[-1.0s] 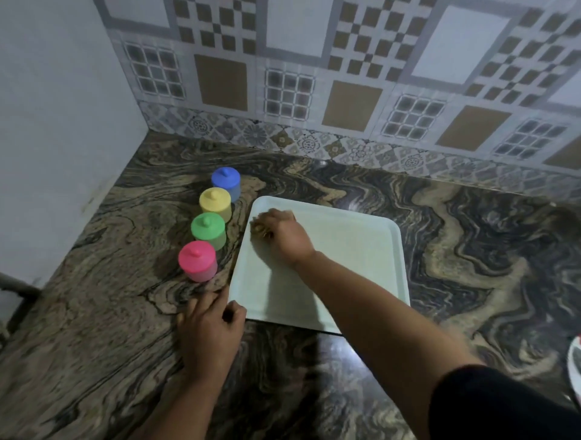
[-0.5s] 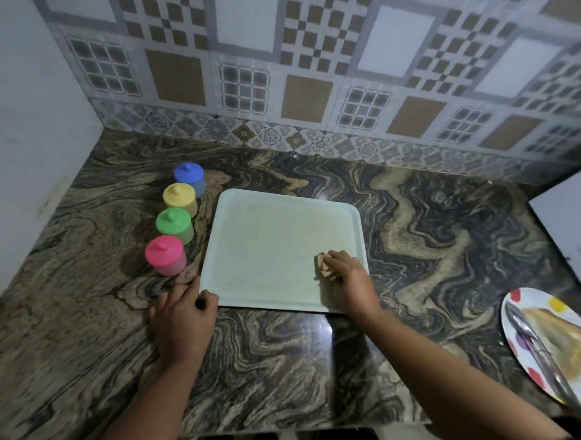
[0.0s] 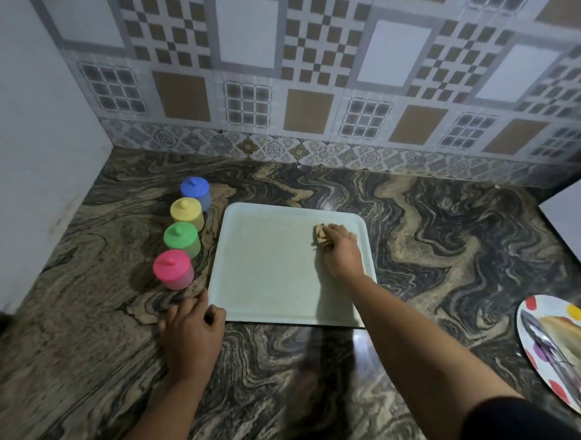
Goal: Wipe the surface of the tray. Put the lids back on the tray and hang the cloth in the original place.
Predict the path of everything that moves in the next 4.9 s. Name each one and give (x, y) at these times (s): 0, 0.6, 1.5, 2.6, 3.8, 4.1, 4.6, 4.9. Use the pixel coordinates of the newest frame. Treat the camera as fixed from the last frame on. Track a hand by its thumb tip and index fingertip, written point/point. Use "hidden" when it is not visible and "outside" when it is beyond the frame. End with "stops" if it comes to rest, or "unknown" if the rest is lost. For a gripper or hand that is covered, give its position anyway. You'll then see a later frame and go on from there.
yellowish-brown cloth: (322, 235) (238, 256) (402, 286) (412, 289) stops
pink lidded container: (173, 269) (173, 269) (173, 269) (172, 259) (310, 239) stops
green lidded container: (182, 239) (182, 239) (182, 239) (200, 235) (332, 248) (343, 233) stops
left hand: (211, 312)/(205, 302) (209, 312)/(204, 303) (205, 326)/(198, 307) (178, 281)/(169, 250) (283, 227)/(279, 198) (196, 218)/(191, 195) (191, 225)/(185, 203) (180, 226)/(177, 195)
right hand: (331, 247)/(324, 230) (239, 269)/(235, 249) (414, 285)/(433, 275) (198, 250)/(201, 218) (308, 215)/(316, 193) (230, 215)/(226, 189) (206, 209)/(194, 185) (202, 203)/(205, 180)

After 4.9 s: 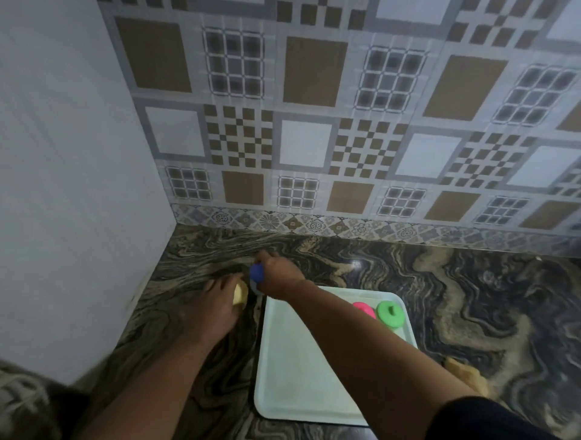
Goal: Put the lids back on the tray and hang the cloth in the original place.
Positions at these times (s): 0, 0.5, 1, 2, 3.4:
yellowish-brown cloth: (467, 376) (467, 376) (467, 376) (474, 390) outside
yellow lidded container: (239, 294) (303, 314) (310, 316) (326, 321) hidden
blue lidded container: (257, 275) (329, 316) (335, 314) (335, 314) hidden
left hand: (241, 308)/(239, 278) (304, 329)/(305, 304) (330, 325)/(326, 292) (480, 391)/(472, 387) outside
right hand: (261, 285)/(262, 263) (332, 329)/(330, 298) (345, 315)/(352, 281) (488, 390)/(490, 378) outside

